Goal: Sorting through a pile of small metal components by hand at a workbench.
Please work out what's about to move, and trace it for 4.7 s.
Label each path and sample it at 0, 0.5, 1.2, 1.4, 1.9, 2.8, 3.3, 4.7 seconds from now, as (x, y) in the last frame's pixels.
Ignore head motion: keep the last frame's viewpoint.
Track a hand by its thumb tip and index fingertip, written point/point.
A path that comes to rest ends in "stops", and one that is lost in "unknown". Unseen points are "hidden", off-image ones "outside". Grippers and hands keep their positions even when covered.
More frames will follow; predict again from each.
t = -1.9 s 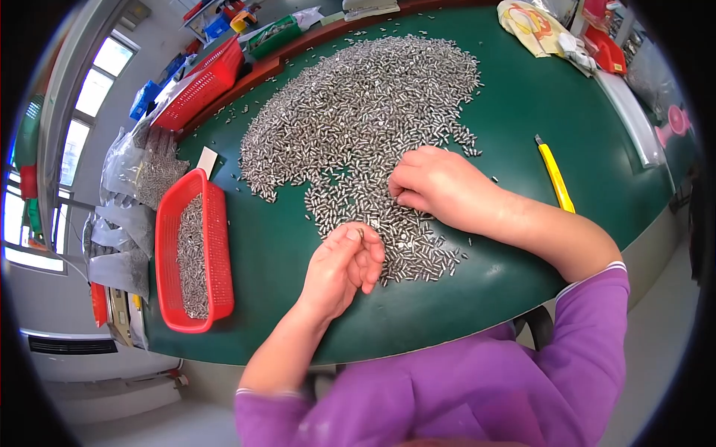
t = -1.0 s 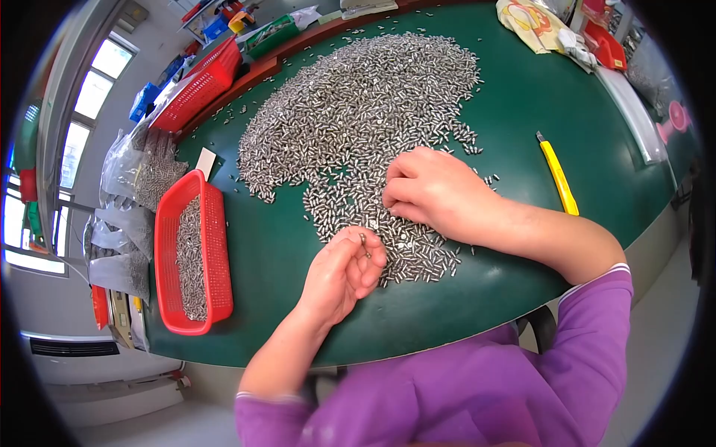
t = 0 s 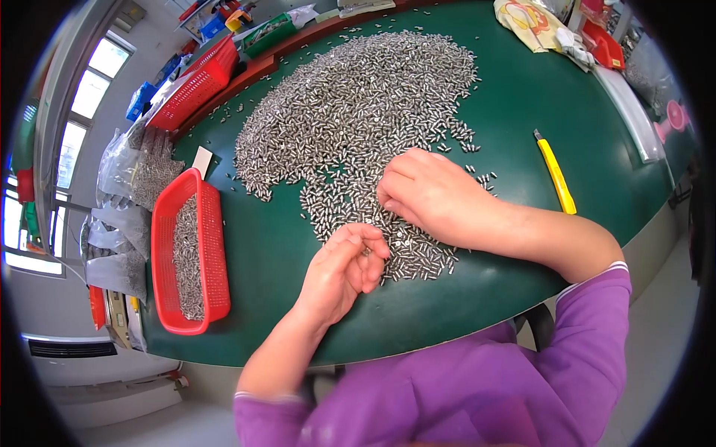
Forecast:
left hand: (355, 232)/(375, 234) (366, 238)/(377, 228) (363, 237)/(375, 235) (366, 236)/(378, 229) (383, 237)/(391, 231) (372, 234)/(390, 226) (374, 237)/(386, 230) (345, 233)/(361, 243)
right hand: (394, 211)/(390, 201) (381, 231)/(376, 220) (402, 209)/(396, 199) (403, 210)/(401, 202) (388, 234)/(386, 226) (424, 203)/(409, 188) (413, 199)/(404, 188) (402, 206)/(398, 192)

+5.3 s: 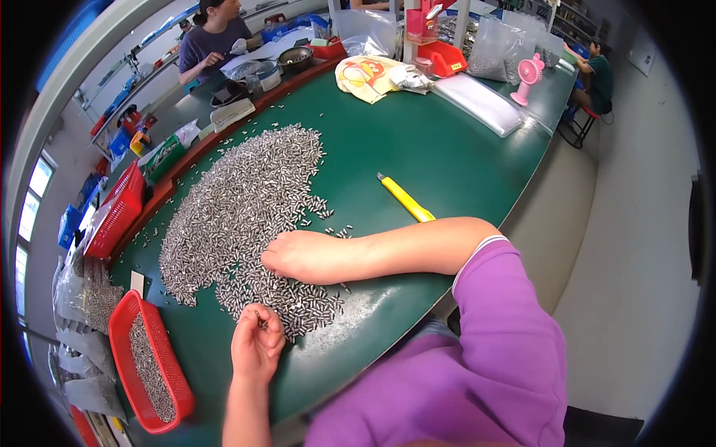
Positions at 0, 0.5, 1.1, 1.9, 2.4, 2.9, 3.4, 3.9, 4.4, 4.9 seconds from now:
handful of small metal pins: (263, 324) (260, 317) (272, 314) (288, 309) (274, 311) (276, 312) (274, 312) (271, 313) (278, 311) (278, 313)
left hand: (250, 309)/(261, 315) (246, 299)/(257, 303) (275, 293)/(287, 294) (280, 295)/(289, 293) (267, 301)/(278, 301) (268, 300)/(278, 303) (278, 302)/(284, 295) (265, 301)/(275, 303) stops
right hand: (280, 275)/(280, 267) (260, 299)/(245, 293) (284, 299)/(262, 293) (318, 259)/(306, 254) (307, 257)/(300, 252) (300, 278)/(294, 271) (287, 299)/(273, 294) (303, 282)/(294, 277) (299, 284)/(294, 279) (297, 290)/(290, 285)

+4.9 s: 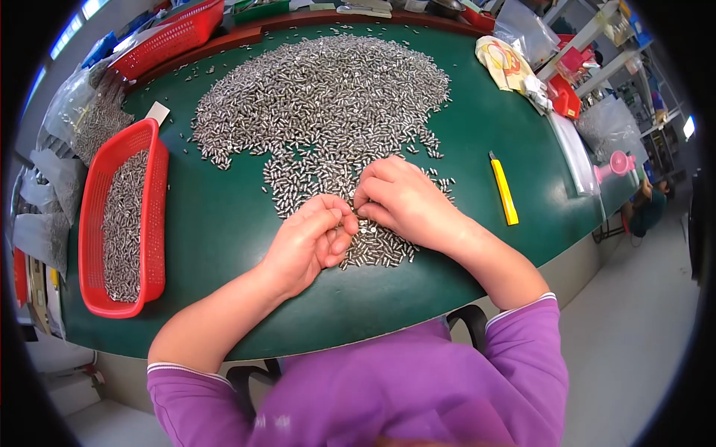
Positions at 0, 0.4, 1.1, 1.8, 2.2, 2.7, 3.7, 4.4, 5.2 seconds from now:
yellow utility knife: (503, 189) (503, 189) (503, 189) (503, 189) (503, 189) (503, 189) (475, 239) (401, 294) (386, 293)
handful of small metal pins: (339, 227) hidden hidden (342, 226) (339, 225) (340, 225) (352, 273) (358, 282) (357, 280)
left hand: (338, 210)/(344, 208) (343, 206)/(352, 213) (348, 213)/(357, 210) (343, 207)/(355, 214) (339, 204)/(355, 210) (340, 205)/(355, 216) (344, 267)/(358, 276) (350, 277)/(359, 284) (347, 272)/(356, 283)
right hand: (367, 211)/(364, 202) (368, 206)/(356, 185) (366, 204)/(356, 182) (387, 200)/(376, 183) (375, 191)/(370, 181) (375, 191)/(368, 176) (479, 255)/(470, 233) (401, 301)/(378, 274) (391, 304)/(372, 275)

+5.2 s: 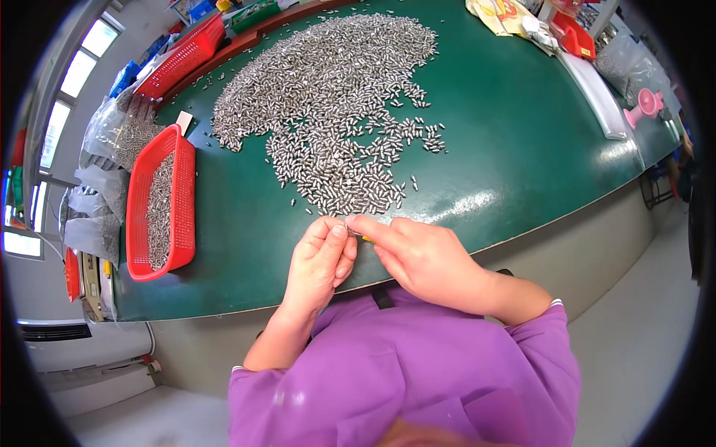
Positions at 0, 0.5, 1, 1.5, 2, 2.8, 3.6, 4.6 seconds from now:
yellow utility knife: (374, 240) (407, 216) (542, 132) (564, 132) (568, 150) stops
handful of small metal pins: (347, 229) (346, 225) (344, 228) (340, 227) (329, 221) hidden (347, 211) (345, 217)
left hand: (336, 222)/(347, 233) (338, 222)/(356, 226) (340, 225)/(351, 227) (335, 224)/(346, 227) (323, 214)/(335, 220) (344, 180)/(355, 187) (345, 204)/(356, 203) (343, 200)/(356, 206)
right hand: (382, 253)/(355, 221) (409, 222)/(390, 187) (528, 127)/(539, 135) (557, 133)/(557, 113) (535, 131)/(518, 110) (474, 202)/(475, 184) (364, 187)/(354, 173) (381, 160)/(380, 152)

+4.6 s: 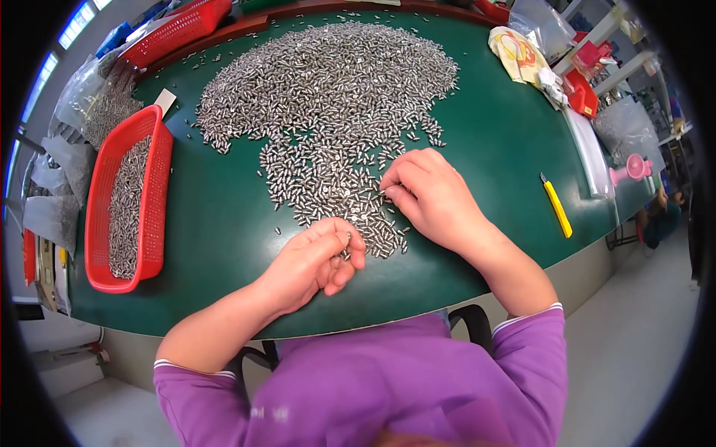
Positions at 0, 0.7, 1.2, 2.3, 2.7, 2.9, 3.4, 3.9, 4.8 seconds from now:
handful of small metal pins: (345, 254) (345, 249) (345, 255) (341, 246) (338, 240) (335, 237) (340, 244) (334, 237) hidden
left hand: (345, 236)/(358, 243) (346, 232)/(362, 241) (350, 231)/(361, 242) (341, 225)/(357, 238) (352, 239)/(361, 234) (351, 231)/(359, 235) (338, 220)/(357, 238) (353, 237)/(354, 236) unknown
right hand: (388, 196)/(390, 188) (378, 211)/(374, 203) (375, 216)/(362, 203) (372, 224)/(366, 213) (363, 235)/(353, 228) (367, 225)/(349, 209) (371, 206)/(375, 196) (364, 220)/(362, 216) (392, 209)/(390, 202)

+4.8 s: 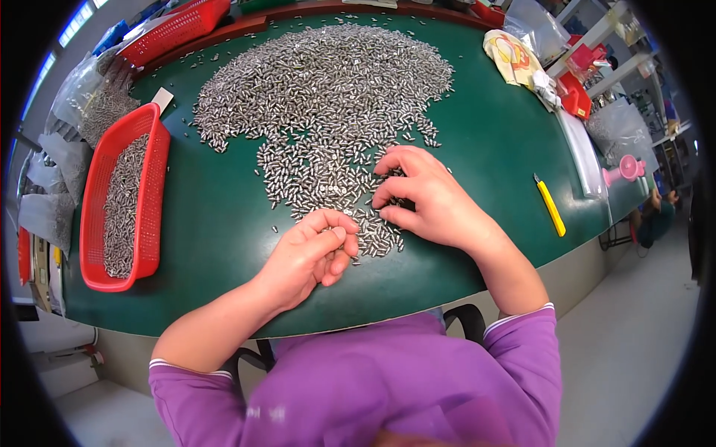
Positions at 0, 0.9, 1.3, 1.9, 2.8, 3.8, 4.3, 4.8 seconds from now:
right hand: (389, 208)/(386, 201) (380, 201)/(378, 191) (369, 210)/(368, 203) (375, 201)/(373, 192) (379, 216)/(375, 209) (378, 212)/(379, 200) (385, 211)/(383, 203) (371, 209)/(373, 204)

